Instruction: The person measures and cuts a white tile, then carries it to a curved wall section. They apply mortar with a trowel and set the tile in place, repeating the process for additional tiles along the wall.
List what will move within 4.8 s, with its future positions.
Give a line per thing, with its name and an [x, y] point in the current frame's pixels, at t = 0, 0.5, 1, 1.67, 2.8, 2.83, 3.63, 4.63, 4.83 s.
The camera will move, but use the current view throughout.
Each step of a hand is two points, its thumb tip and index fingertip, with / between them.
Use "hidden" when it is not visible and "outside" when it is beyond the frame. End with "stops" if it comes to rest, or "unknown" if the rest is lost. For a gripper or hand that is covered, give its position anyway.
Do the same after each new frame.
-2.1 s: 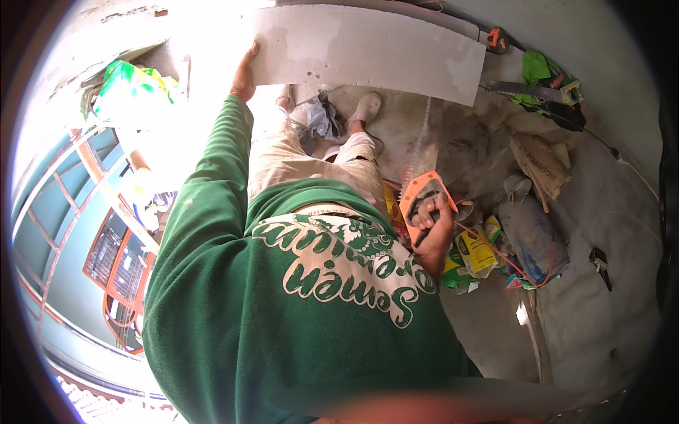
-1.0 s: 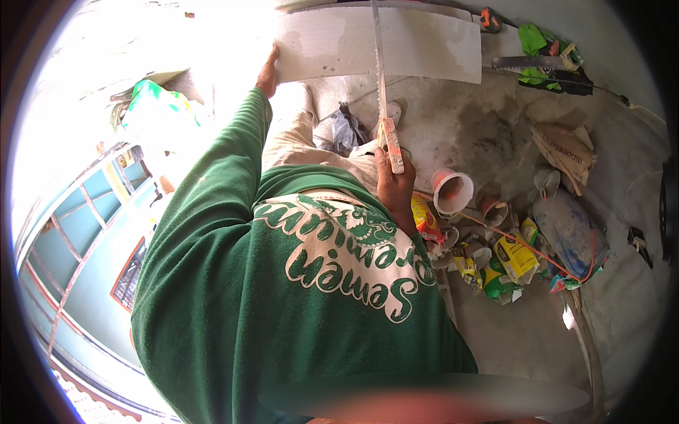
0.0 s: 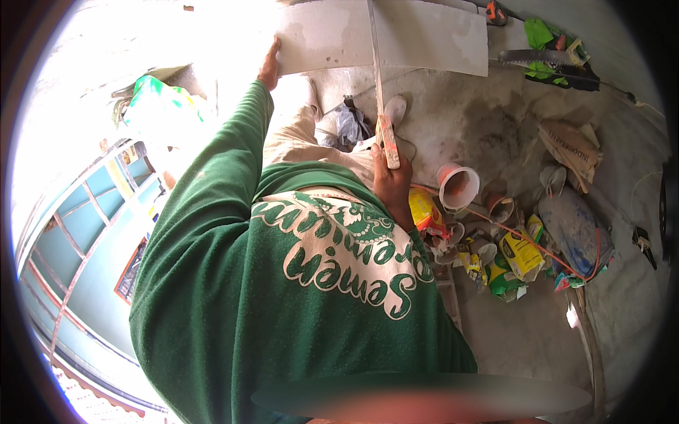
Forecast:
hand saw with orange handle: [381, 98] [381, 102] [387, 108] [386, 99] [387, 79] [386, 80] [389, 84] [396, 116] [393, 87]
left hand: [275, 39]/[279, 44] [276, 38]/[279, 37] [274, 24]/[274, 31] [280, 31]/[278, 32] stops
right hand: [376, 148]/[376, 153] [383, 145]/[377, 150] [387, 162]/[387, 160] [392, 156]/[393, 159] [392, 153]/[397, 155] [391, 150]/[397, 153] [394, 143]/[394, 150] [398, 184]/[400, 182] [398, 147]/[399, 148]

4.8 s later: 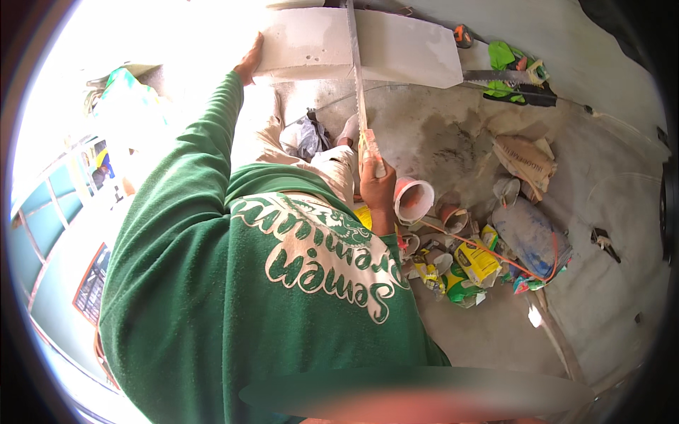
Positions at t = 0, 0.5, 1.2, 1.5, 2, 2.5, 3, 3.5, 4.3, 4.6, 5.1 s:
white concrete block: [337, 42] [339, 44] [339, 58] [328, 64] [326, 68] [321, 63] [278, 72] [276, 74] [262, 63] [245, 63] [255, 65]
hand saw with orange handle: [361, 101] [358, 103] [514, 77] [499, 62] [496, 61] stops
left hand: [261, 30]/[257, 40] [258, 40]/[256, 48] [260, 57]/[262, 59] [260, 62]/[261, 65] [261, 66]/[260, 63] [257, 54]/[256, 58] [211, 81]/[220, 83] [220, 83]/[222, 84] [216, 71]/[223, 71] [193, 67]/[200, 74] [215, 68]/[219, 72]
right hand: [361, 159]/[361, 160] [369, 170]/[363, 175] [521, 67]/[517, 73] [485, 46]/[489, 50] [463, 51]/[446, 52] [450, 50]/[440, 54] [411, 40]/[405, 46] [416, 38]/[417, 44] [404, 27]/[409, 33] [411, 27]/[410, 35] [405, 23]/[409, 31]

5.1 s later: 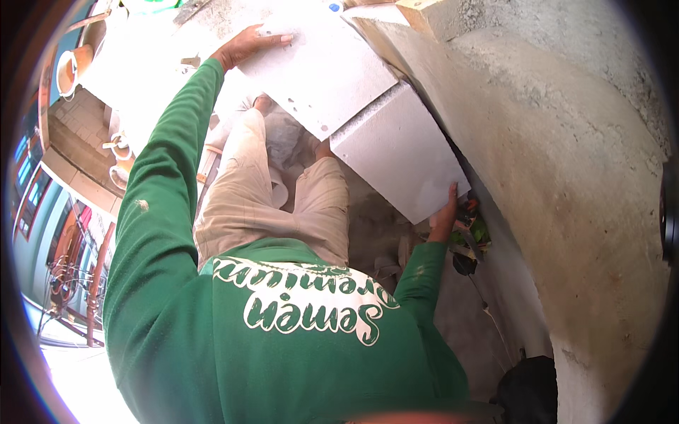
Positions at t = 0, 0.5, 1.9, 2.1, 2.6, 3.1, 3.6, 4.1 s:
white concrete block: [321, 74] [323, 71] [127, 170] [114, 158] [143, 96] outside [120, 12] [55, 79]
left hand: [288, 41]/[284, 33] [278, 64]/[266, 34] [132, 185]/[141, 190] [111, 192]/[127, 174] [131, 128]/[169, 114] [124, 297]/[122, 302] [172, 265]/[169, 266] [156, 268]/[155, 272]
right hand: [455, 186]/[448, 178] [442, 172]/[446, 171] [180, 100]/[209, 86] [119, 113]/[146, 123] [137, 54]/[166, 57] outside unknown

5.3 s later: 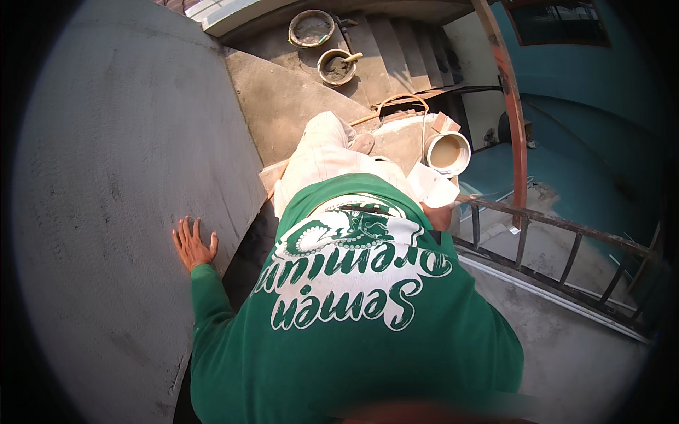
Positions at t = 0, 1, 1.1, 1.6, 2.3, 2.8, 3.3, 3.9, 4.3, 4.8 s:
white concrete block: [433, 187] [396, 159] [400, 149] [394, 133] [407, 116] [424, 103] [453, 51] [500, 29] stops
left hand: [210, 236]/[196, 219] [202, 96]/[197, 91] [208, 100]/[203, 96] outside outside outside outside outside outside [472, 9]/[480, 7]
right hand: [419, 200]/[440, 188] [385, 161]/[401, 173] [387, 156]/[404, 167] [382, 140]/[395, 147] [400, 119]/[414, 132] [416, 93]/[430, 105] [450, 52]/[470, 59] [501, 27]/[518, 33] [506, 24]/[517, 32] [507, 23]/[518, 29]

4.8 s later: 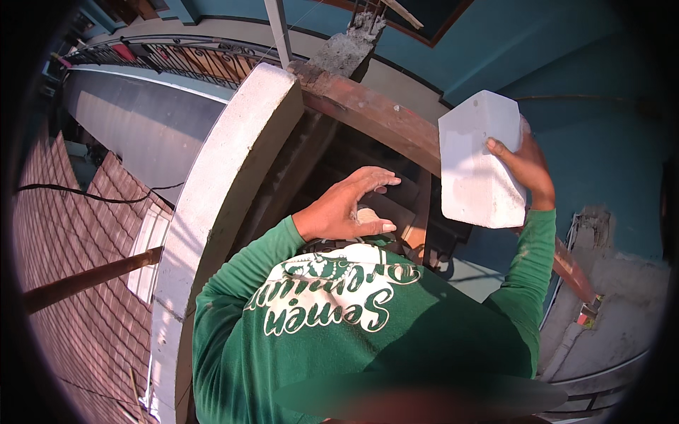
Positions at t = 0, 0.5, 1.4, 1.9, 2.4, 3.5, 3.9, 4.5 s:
white concrete block: [482, 159] [481, 158] [436, 151] [423, 150] [408, 116] [344, 26] [341, 30] [341, 34]
left hand: [388, 231]/[399, 181] [463, 239]/[472, 172] [443, 145]/[411, 143] [401, 137]/[393, 146] [398, 129]/[355, 77] [359, 6]/[326, 4] [353, 23]/[317, 9] [347, 29]/[311, 15]
right hand: [487, 142]/[507, 116] [517, 139]/[497, 133] [474, 135]/[463, 125] [467, 146]/[465, 145] [461, 147]/[465, 148] stops

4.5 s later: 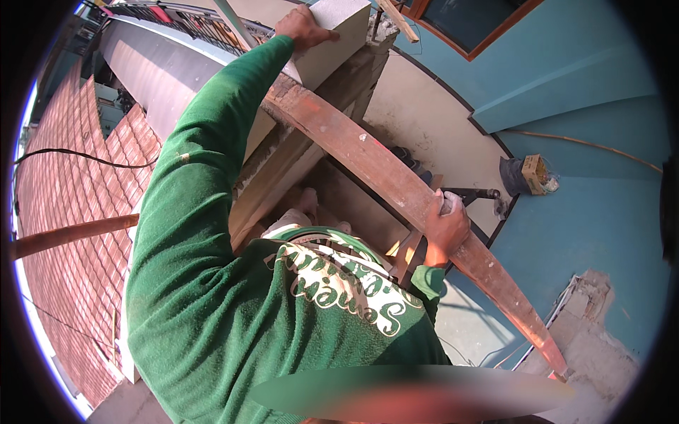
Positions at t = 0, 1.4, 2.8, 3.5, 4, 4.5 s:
left hand: [337, 37]/[303, 18] [286, 185]/[283, 169] [176, 209]/[180, 194] [172, 198]/[184, 184] [179, 200]/[181, 177] [187, 195]/[189, 176]
right hand: [440, 192]/[447, 195] [439, 188]/[446, 188] [393, 126]/[403, 132] [392, 125]/[405, 134] [398, 124]/[412, 132] [393, 125]/[404, 135]

